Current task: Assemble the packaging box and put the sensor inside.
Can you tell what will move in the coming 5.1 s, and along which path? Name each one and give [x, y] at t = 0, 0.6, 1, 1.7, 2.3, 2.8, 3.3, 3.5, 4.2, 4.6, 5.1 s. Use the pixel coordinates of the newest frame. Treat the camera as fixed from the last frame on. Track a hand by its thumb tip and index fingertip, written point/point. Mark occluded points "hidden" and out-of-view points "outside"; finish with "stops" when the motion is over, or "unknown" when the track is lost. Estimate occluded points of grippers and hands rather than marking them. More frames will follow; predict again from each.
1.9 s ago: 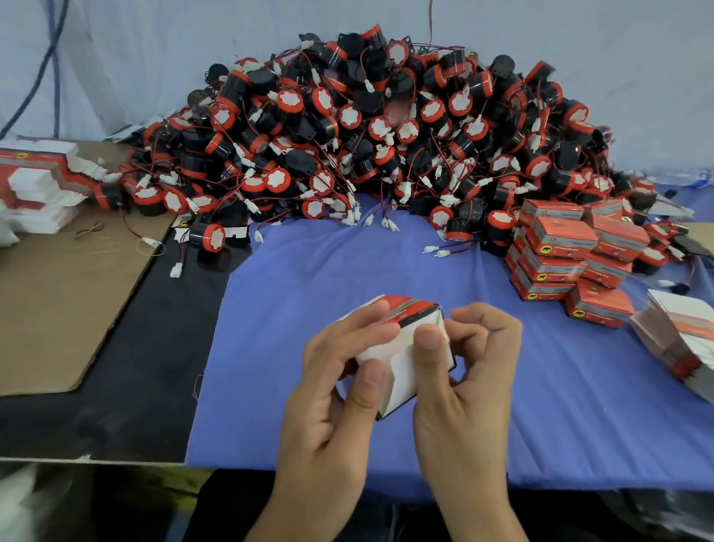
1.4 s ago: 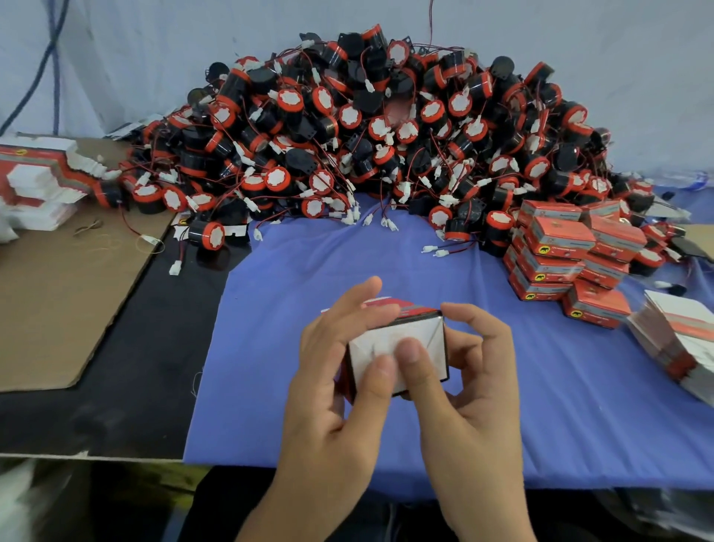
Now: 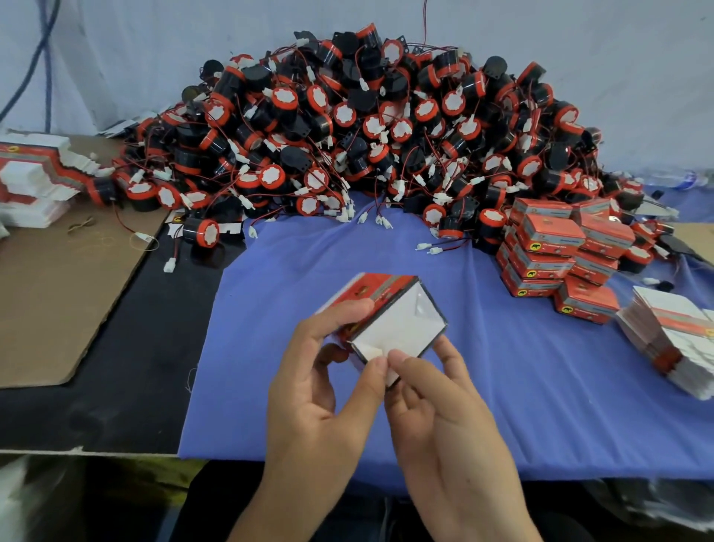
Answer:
red and white packaging box: [387, 322] [418, 351] [405, 328] [384, 357] stops
red and black wired sensor: [308, 204] [308, 204] [308, 204] [308, 204] [308, 204] [317, 178] [338, 178] [346, 192] [385, 298] [381, 336] [380, 353]
left hand: [384, 357]/[363, 306] [385, 372]/[381, 326] [391, 377]/[375, 326] [367, 383]/[354, 333] [326, 243]/[329, 233] [317, 193]/[319, 173] [342, 179]/[338, 170] [372, 191]/[354, 177] [396, 335]/[392, 278] [380, 362]/[392, 319] [377, 370]/[378, 361]
right hand: [393, 368]/[412, 310] [382, 383]/[380, 378] [402, 378]/[427, 328] [424, 397]/[409, 371] [377, 259]/[367, 243] [321, 200]/[313, 181] [344, 194]/[335, 180] [373, 226]/[358, 210] [468, 268]/[449, 272] [426, 309]/[430, 316] [408, 318]/[414, 320]

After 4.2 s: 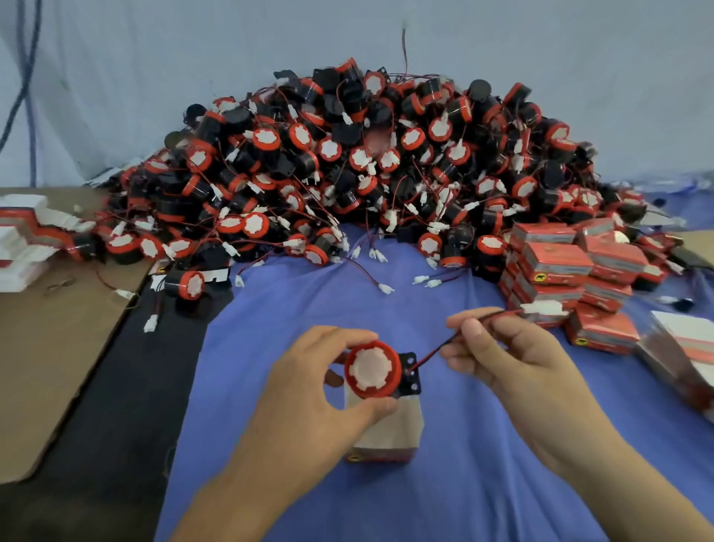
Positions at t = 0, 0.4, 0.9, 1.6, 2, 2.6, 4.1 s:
red and white packaging box: [385, 430] [385, 430] [385, 430] [371, 395] [370, 399] [372, 400] [373, 418]
red and black wired sensor: [375, 370] [375, 408] [377, 423] hidden hidden [353, 417] hidden
left hand: [392, 407]/[383, 342] [378, 433]/[387, 382] [377, 438]/[377, 427] [371, 449]/[364, 410] [369, 451]/[374, 434] [348, 460]/[346, 472] [351, 444]/[360, 401]
right hand: [468, 325]/[447, 331] [425, 369]/[430, 381] [406, 377]/[412, 382] [354, 396]/[356, 399] [352, 413]/[358, 431] [345, 427]/[357, 454] [416, 439]/[386, 407]

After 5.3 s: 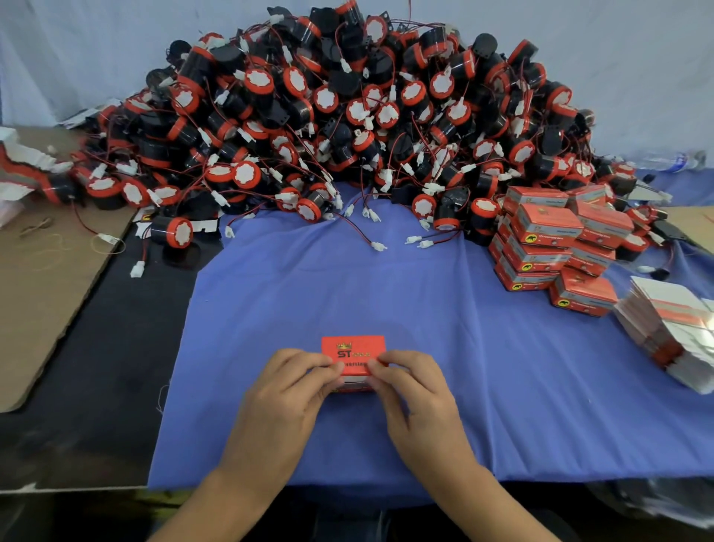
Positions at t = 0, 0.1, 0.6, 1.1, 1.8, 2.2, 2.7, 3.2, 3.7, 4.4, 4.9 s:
red and white packaging box: [354, 362] [353, 362] [353, 362] [446, 327] [604, 274] stops
red and white packaging box: [678, 312] [678, 312] [678, 312] [678, 312] [678, 312] [678, 312] [701, 319] outside [634, 304] [356, 350] [354, 359]
left hand: [335, 376]/[334, 362] [336, 382]/[334, 362] [333, 378]/[339, 377] [425, 346]/[426, 326] [584, 308]/[587, 266] [618, 317]/[643, 284] [685, 326]/[662, 306] [699, 315]/[688, 295] [600, 316]/[612, 286] [326, 383]/[347, 348] [313, 377]/[324, 335]
right hand: [379, 375]/[374, 362] [377, 375]/[374, 362] [384, 385]/[370, 368] [465, 362]/[476, 326] [605, 308]/[621, 272] [623, 328]/[644, 294] [708, 334]/outside outside [629, 336]/[679, 273] [359, 367]/[373, 328] [345, 382]/[373, 351]

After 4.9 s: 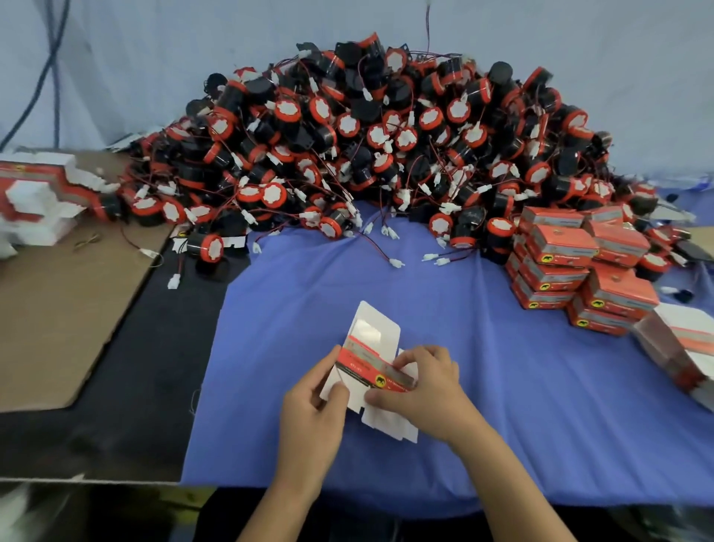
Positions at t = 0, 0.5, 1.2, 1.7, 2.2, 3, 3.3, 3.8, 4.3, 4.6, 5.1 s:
red and white packaging box: [371, 371] [392, 365] [414, 391] [429, 429] [421, 437] [423, 432] [415, 431] [403, 407] [395, 398] [413, 408] [407, 412]
left hand: [333, 387]/[344, 347] [359, 366]/[379, 332] [404, 421]/[409, 361] [403, 431]/[423, 378] [409, 446]/[422, 382] [429, 500]/[409, 361] [406, 415]/[399, 372] [390, 418]/[385, 373] [372, 398]/[366, 368] [408, 406]/[388, 344] [390, 423]/[398, 384]
right hand: [363, 392]/[390, 364] [396, 391]/[417, 337] [444, 410]/[436, 338] [506, 416]/[434, 359] [461, 431]/[422, 384] [455, 405]/[433, 380] [438, 411]/[423, 382] [439, 417]/[435, 364] [426, 451]/[424, 400] [423, 431]/[441, 370] [407, 435]/[433, 397]

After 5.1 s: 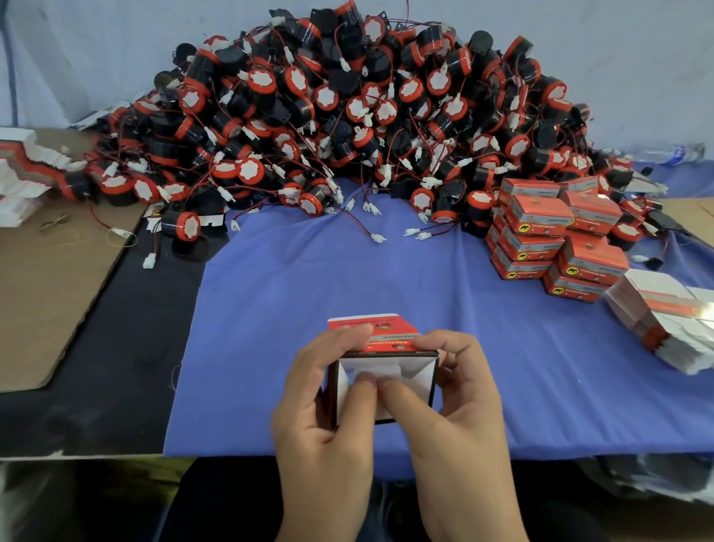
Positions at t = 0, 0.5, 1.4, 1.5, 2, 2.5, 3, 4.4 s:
red and white packaging box: [383, 372] [397, 350] [409, 373] [404, 371] [371, 332] [351, 347] stops
red and black wired sensor: [315, 199] [315, 199] [315, 199] [315, 199] [315, 199] [315, 199] [315, 199] [326, 177]
left hand: [365, 382]/[370, 341] [400, 391]/[371, 316] [425, 422]/[388, 340] [425, 420]/[388, 341] [385, 393]/[340, 320] [351, 386]/[330, 347] [287, 311]/[292, 282] [341, 195]/[321, 160]
right hand: [382, 392]/[406, 354] [389, 385]/[438, 314] [397, 388]/[437, 316] [402, 395]/[440, 307] [389, 380]/[447, 298] [372, 388]/[372, 360] [388, 301]/[382, 277] [364, 206]/[371, 179]

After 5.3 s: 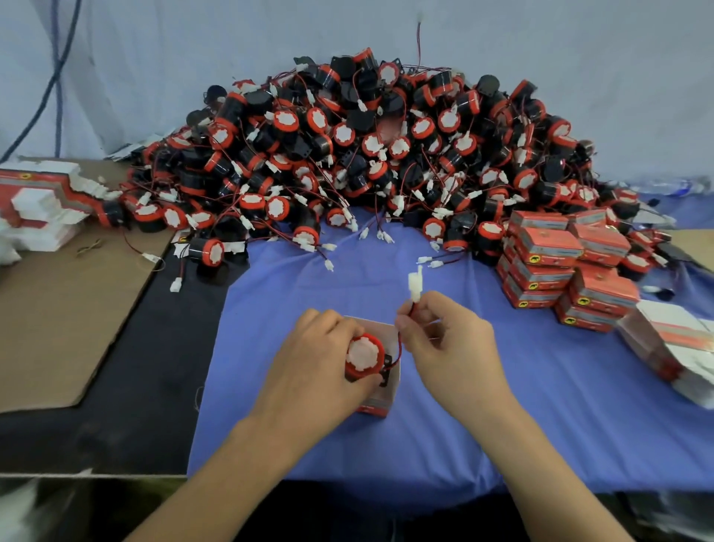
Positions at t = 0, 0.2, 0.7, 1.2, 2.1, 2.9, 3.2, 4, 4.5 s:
red and white packaging box: [376, 380] [376, 380] [376, 380] [352, 364] [356, 365] [362, 362] [363, 362] [382, 358] [387, 363]
red and black wired sensor: [365, 355] [372, 381] [353, 385] [348, 384] [340, 382] [347, 380] [350, 381] [375, 372] [380, 374]
left hand: [377, 378]/[365, 342] [370, 386]/[362, 386] [371, 397]/[347, 393] [357, 412]/[357, 389] [352, 409]/[360, 390] [349, 420]/[356, 410] [342, 409]/[342, 373] [351, 382]/[350, 387] [364, 387]/[363, 351]
right hand: [402, 317]/[405, 325] [391, 340]/[398, 346] [386, 339]/[400, 355] [339, 350]/[343, 358] [345, 359]/[338, 368] [345, 368]/[338, 372] [351, 367]/[339, 373] [373, 381]/[367, 378] [373, 388]/[418, 351]

